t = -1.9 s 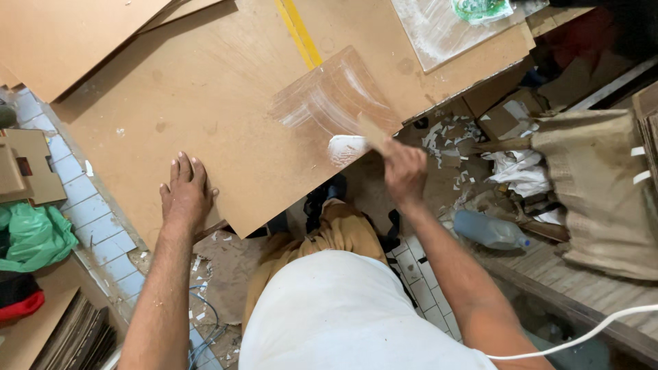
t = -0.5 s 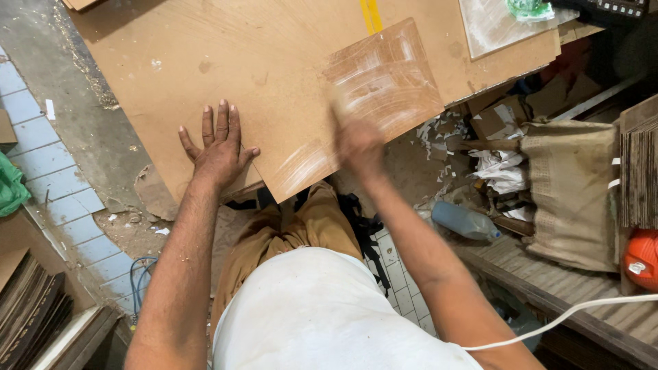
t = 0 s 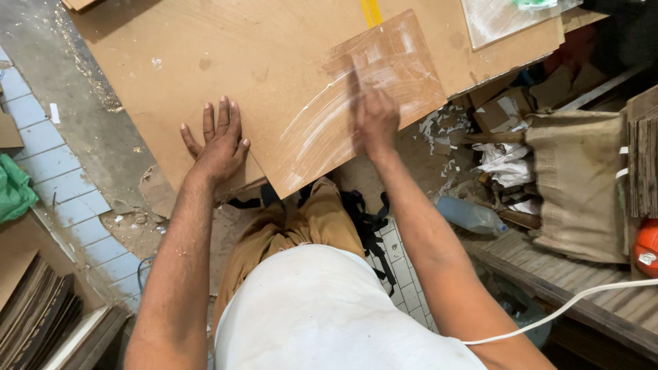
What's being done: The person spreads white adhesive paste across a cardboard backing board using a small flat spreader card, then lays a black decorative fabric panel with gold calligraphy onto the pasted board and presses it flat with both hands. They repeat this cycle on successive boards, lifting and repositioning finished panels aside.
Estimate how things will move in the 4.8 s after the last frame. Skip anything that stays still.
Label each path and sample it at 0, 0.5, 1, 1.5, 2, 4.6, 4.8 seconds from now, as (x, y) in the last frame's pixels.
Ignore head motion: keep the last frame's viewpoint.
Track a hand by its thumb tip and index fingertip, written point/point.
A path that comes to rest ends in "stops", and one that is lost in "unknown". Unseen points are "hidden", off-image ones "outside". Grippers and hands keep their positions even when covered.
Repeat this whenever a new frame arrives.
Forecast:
small flat spreader card: (354, 78) (352, 125) (328, 175) (375, 147) (380, 163) (399, 161) (409, 124)
cardboard backing board: (334, 105) (334, 105) (334, 105) (302, 79) (306, 77) (324, 110) (317, 111)
left hand: (248, 142)/(234, 103) (247, 141)/(234, 102) (250, 141)/(234, 100) (279, 172)/(270, 176) (271, 150)/(268, 119) unknown
right hand: (359, 97)/(359, 85) (353, 155)/(352, 151) (339, 181)/(333, 178) (381, 160)/(377, 152) (385, 178)/(380, 175) (407, 167)/(405, 160) (421, 134)/(412, 126)

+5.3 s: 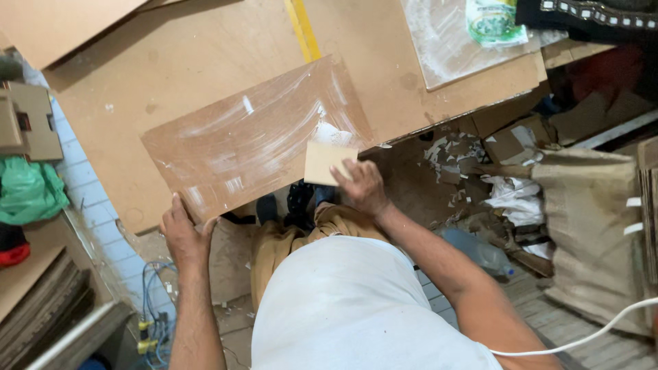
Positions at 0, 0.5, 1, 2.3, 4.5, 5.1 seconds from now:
small flat spreader card: (330, 163) (306, 190) (281, 187) (300, 170) (388, 80) (388, 80)
cardboard backing board: (257, 139) (261, 144) (266, 139) (283, 125) (241, 126) (241, 126)
black fabric panel with gold calligraphy: (596, 15) (596, 15) (596, 15) (596, 15) outside outside
left hand: (218, 221)/(174, 196) (218, 222)/(171, 195) (217, 220)/(172, 193) (215, 209)/(175, 184) (325, 110)/(312, 107) (556, 48)/(559, 24)
right hand: (348, 173)/(335, 163) (334, 182)/(326, 176) (306, 178)/(301, 176) (326, 163)/(320, 157) outside outside

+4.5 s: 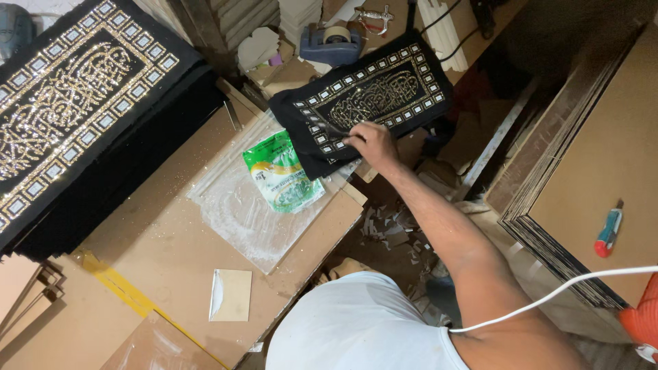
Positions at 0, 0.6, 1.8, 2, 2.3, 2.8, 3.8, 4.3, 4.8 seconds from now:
black fabric panel with gold calligraphy: (365, 101) (383, 178) hidden hidden hidden outside outside outside outside
left hand: (188, 344)/(174, 350) (287, 280)/(273, 268) outside outside outside outside outside outside outside
right hand: (344, 137)/(352, 137) (420, 158)/(421, 127) outside outside outside (148, 321)/(152, 314) (147, 324)/(147, 314) (151, 320)/(152, 312) (147, 318)/(150, 307)

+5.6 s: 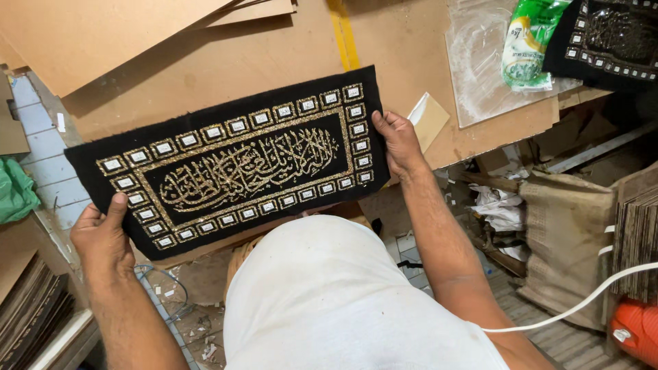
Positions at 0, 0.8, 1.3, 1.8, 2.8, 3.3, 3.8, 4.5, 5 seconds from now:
black fabric panel with gold calligraphy: (245, 166) (241, 158) (242, 157) (251, 149) (248, 151) (245, 150) (247, 149) (225, 175) (244, 171)
left hand: (124, 197)/(116, 191) (70, 169)/(92, 160) (76, 170)/(96, 164) (210, 176)/(156, 150) (209, 192)/(155, 163) (190, 155)/(141, 122) (172, 153)/(117, 126) (159, 250)/(133, 257) (198, 288)/(183, 258)
right hand: (377, 113)/(368, 118) (385, 101)/(367, 99) (384, 92)/(365, 95) (316, 147)/(339, 105) (313, 163)/(338, 112) (289, 123)/(309, 65) (311, 105)/(342, 57) (272, 170)/(265, 123) (355, 207)/(355, 191)

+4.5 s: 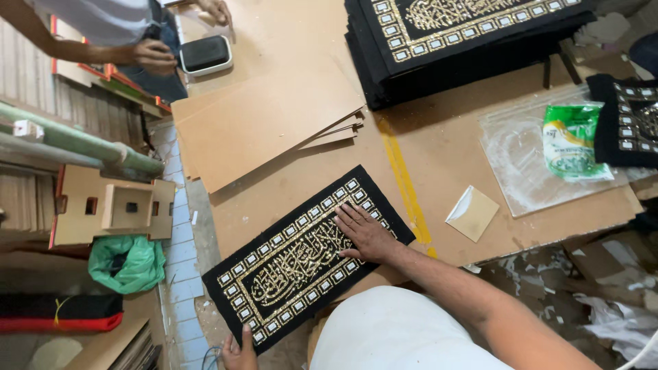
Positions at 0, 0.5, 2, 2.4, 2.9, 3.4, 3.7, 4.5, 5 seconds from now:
small flat spreader card: (472, 213) (472, 213) (472, 213) (472, 213) (476, 213) (483, 217) (484, 221) (624, 154) (603, 124)
black fabric panel with gold calligraphy: (303, 259) (318, 256) outside (438, 24) stops
cardboard backing board: (267, 123) (267, 123) (267, 123) (267, 123) (261, 122) (274, 131) (286, 130) (396, 209) (396, 209)
left hand: (245, 319)/(226, 324) (269, 353)/(262, 326) (301, 263)/(299, 262) (263, 252)/(257, 249) (281, 164)/(272, 139) (260, 169)/(264, 165) (256, 188)/(261, 173) (420, 224)/(413, 218) (633, 125)/(603, 110)
right hand: (339, 255)/(336, 217) (406, 287)/(408, 274) (488, 17)/(489, 23) (468, 62)/(469, 60) (454, 234)/(502, 206) (460, 239)/(507, 206) (475, 232)/(516, 211) (611, 169)/(613, 160) (591, 130)/(584, 121)

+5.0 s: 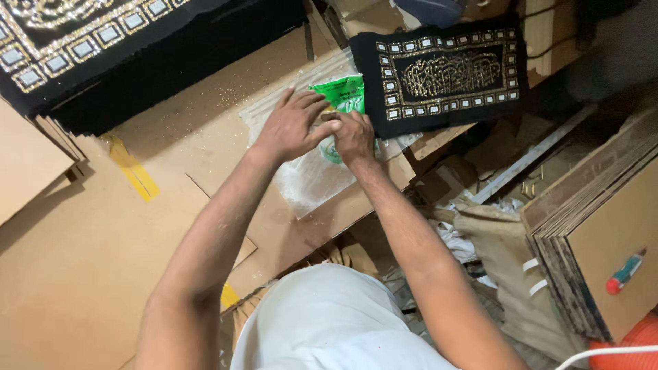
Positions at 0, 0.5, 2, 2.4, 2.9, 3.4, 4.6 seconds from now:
small flat spreader card: (331, 116) hidden (326, 181) (308, 218) (208, 315) outside (249, 331)
cardboard backing board: (118, 277) (118, 277) (118, 277) (124, 288) (125, 312) (111, 316) (113, 317)
left hand: (342, 124)/(329, 99) (367, 107)/(339, 117) (145, 276)/(137, 269) (59, 322)/(34, 315) (75, 348)/(30, 322) (94, 356)/(54, 330) outside
right hand: (331, 119)/(320, 111) (333, 135)/(322, 125) (347, 191)/(330, 178) (316, 226)/(307, 223) (203, 345)/(201, 334) outside (245, 361)/(244, 347)

